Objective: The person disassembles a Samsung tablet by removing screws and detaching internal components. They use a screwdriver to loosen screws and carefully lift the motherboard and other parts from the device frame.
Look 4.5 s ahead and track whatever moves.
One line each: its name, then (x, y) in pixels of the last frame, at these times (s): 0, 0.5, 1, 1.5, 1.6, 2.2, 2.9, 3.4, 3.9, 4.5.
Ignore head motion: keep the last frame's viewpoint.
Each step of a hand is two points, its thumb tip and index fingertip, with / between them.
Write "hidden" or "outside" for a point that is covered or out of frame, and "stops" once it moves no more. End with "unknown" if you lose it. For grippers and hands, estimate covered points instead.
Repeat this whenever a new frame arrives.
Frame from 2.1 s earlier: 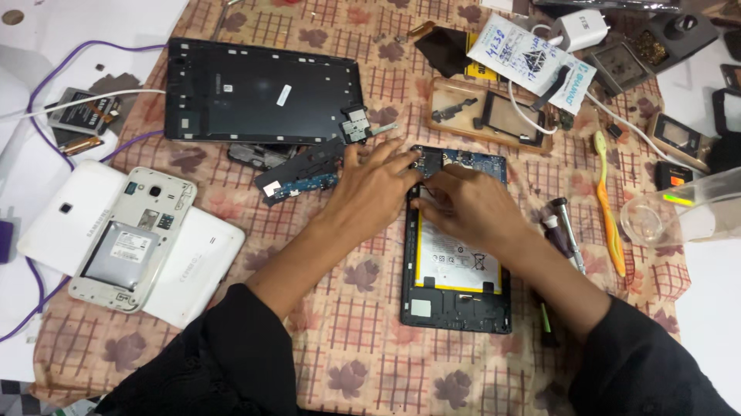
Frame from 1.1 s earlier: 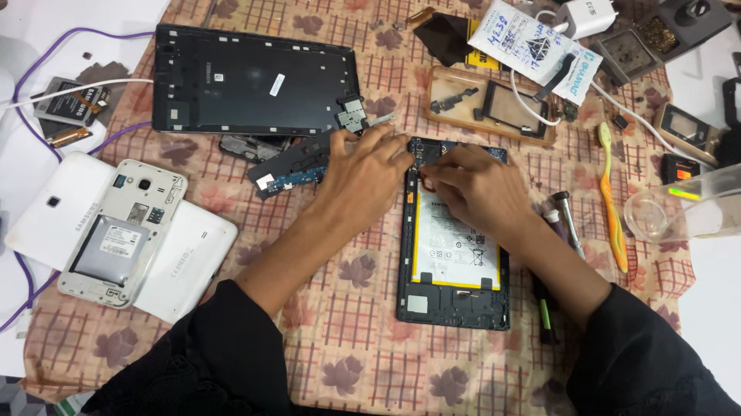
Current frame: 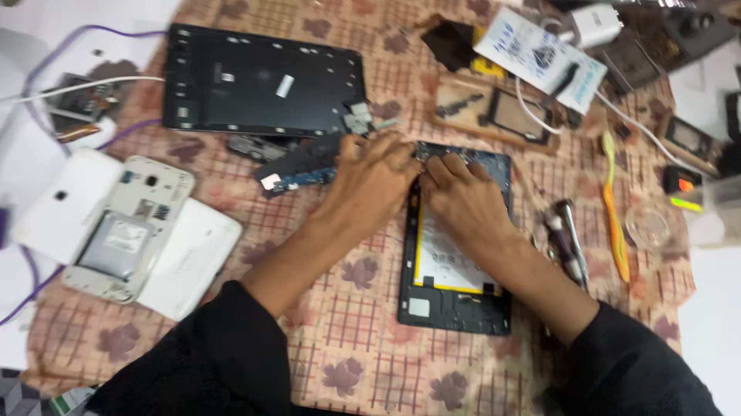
left hand: (392, 186)/(409, 167) (404, 177)/(416, 156) (403, 175)/(413, 158) (399, 178)/(421, 169) (404, 179)/(421, 170) (400, 183)/(417, 163) (396, 183)/(420, 168) (398, 185)/(417, 168) (428, 189)/(420, 164) (422, 177)/(423, 170)
right hand: (443, 193)/(434, 184) (437, 178)/(433, 166) (436, 179)/(433, 167) (437, 180)/(438, 169) (438, 179)/(437, 170) (433, 193)/(431, 177) (456, 212)/(434, 196) (451, 216)/(434, 195) (456, 244)/(433, 211) (452, 246)/(433, 209)

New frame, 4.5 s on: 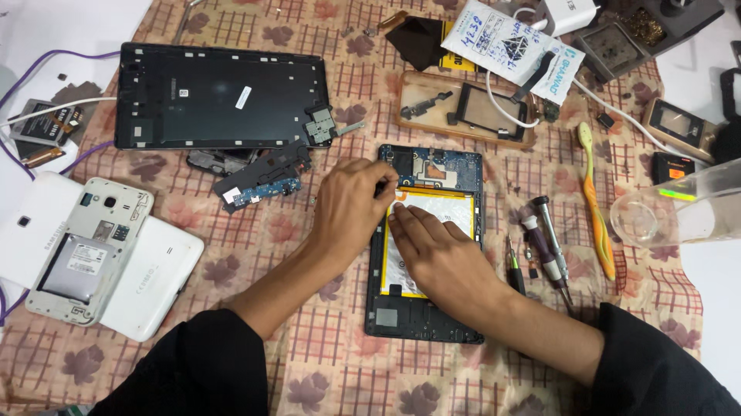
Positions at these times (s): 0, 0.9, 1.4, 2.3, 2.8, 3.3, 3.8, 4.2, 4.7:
left hand: (390, 184)/(390, 177) (387, 187)/(387, 181) (387, 184)/(385, 183) (369, 185)/(383, 183) (374, 187)/(378, 175) (374, 188)/(380, 174) (365, 191)/(379, 176) stops
right hand: (421, 257)/(399, 218) (418, 254)/(400, 217) (421, 256)/(400, 216) (422, 258)/(402, 222) (395, 203)/(398, 182) (406, 198)/(401, 179) (404, 192)/(402, 177) (402, 195)/(405, 195) (408, 209)/(407, 195)

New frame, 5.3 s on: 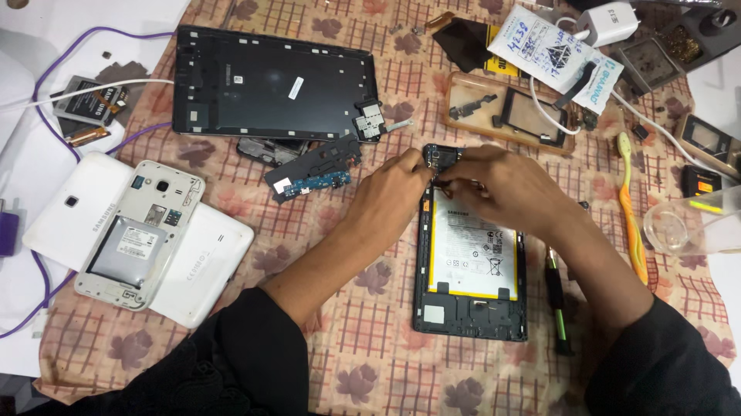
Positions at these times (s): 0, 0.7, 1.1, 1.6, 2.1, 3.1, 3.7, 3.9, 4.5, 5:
left hand: (410, 188)/(422, 174) (409, 187)/(420, 176) (408, 188)/(416, 178) (409, 195)/(423, 173) (354, 161)/(339, 144) (361, 167)/(382, 149) (411, 189)/(426, 185) (437, 187)/(434, 181) (429, 183)/(434, 174) (412, 189)/(428, 175)
right hand: (457, 190)/(448, 180) (452, 189)/(446, 179) (450, 192)/(452, 182) (458, 213)/(456, 193) (473, 186)/(447, 174) (458, 199)/(452, 185) (480, 180)/(452, 166) (460, 185)/(457, 177) (445, 199)/(455, 192) (445, 199)/(457, 195)

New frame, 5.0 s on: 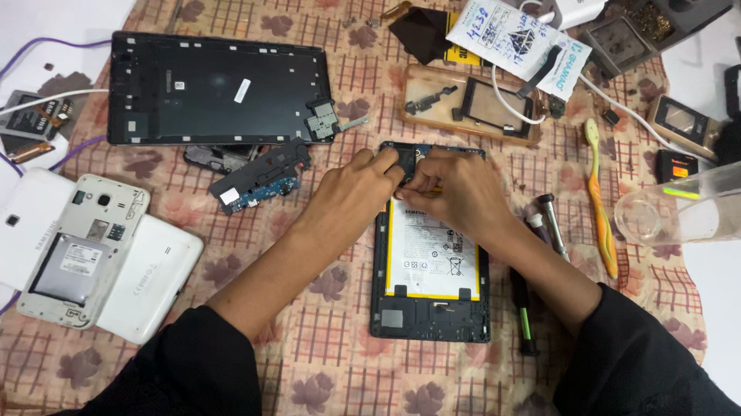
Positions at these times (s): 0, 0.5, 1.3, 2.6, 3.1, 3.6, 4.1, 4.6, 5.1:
black plastic speaker cover: (259, 172) (259, 172) (259, 172) (259, 172) (259, 172) (287, 159) (283, 165) (287, 159) (339, 154)
black tablet back cover: (220, 89) (220, 89) (220, 89) (220, 89) (220, 89) (220, 89) (234, 103) stops
left hand: (372, 189)/(388, 174) (369, 192)/(392, 181) (384, 186)/(385, 176) (391, 196)/(389, 170) (389, 196)/(387, 174) (300, 179)/(281, 143) (291, 169)/(284, 141) (295, 143)/(301, 137) (343, 137)/(358, 123)
right hand: (407, 197)/(419, 193) (410, 195)/(415, 190) (406, 198)/(406, 176) (400, 189)/(405, 178) (405, 199)/(402, 191) (423, 197)/(421, 199) (438, 171)/(417, 160) (435, 168)/(417, 158) (427, 171)/(418, 138)

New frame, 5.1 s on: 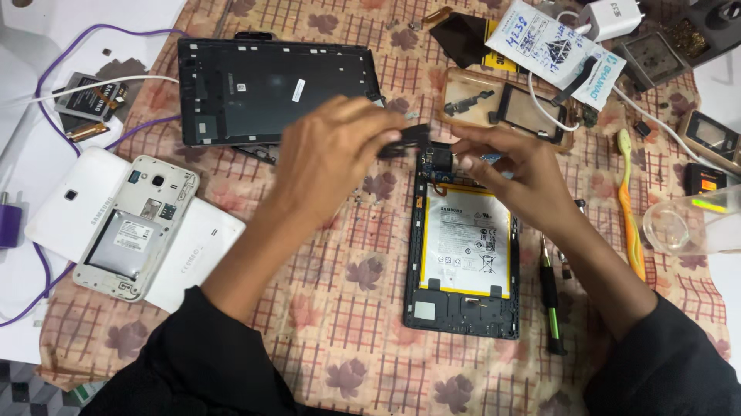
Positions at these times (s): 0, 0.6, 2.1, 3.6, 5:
black plastic speaker cover: (384, 143) (447, 175) (347, 258) stops
small blue circuit board: hidden hidden (339, 165) (462, 309) (462, 309)
left hand: (387, 128)/(403, 114) (418, 141)/(416, 127) (314, 175)/(314, 155) (447, 299)/(436, 280) (454, 311)/(442, 292)
right hand: (464, 165)/(457, 132) (497, 215)/(490, 195) (622, 224)/(615, 200) (511, 312)/(498, 301) (498, 321)/(494, 308)

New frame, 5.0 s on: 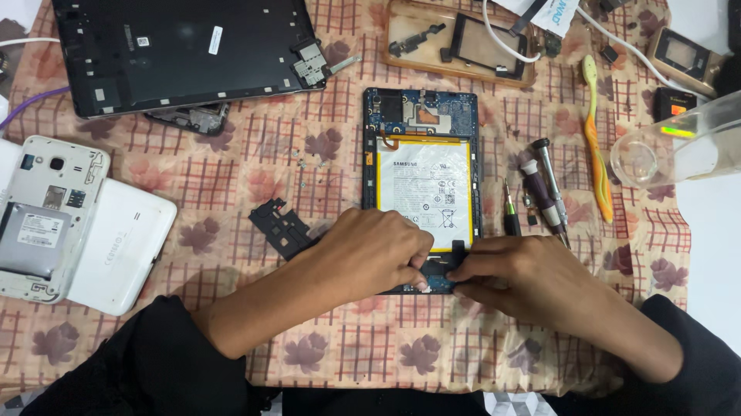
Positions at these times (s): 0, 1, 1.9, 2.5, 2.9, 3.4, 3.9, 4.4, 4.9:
right hand: (464, 293)/(460, 280) (465, 293)/(448, 278) (464, 301)/(460, 297) (475, 290)/(448, 277) (469, 292)/(449, 278) (454, 305)/(461, 300) (450, 293)/(448, 280) stops

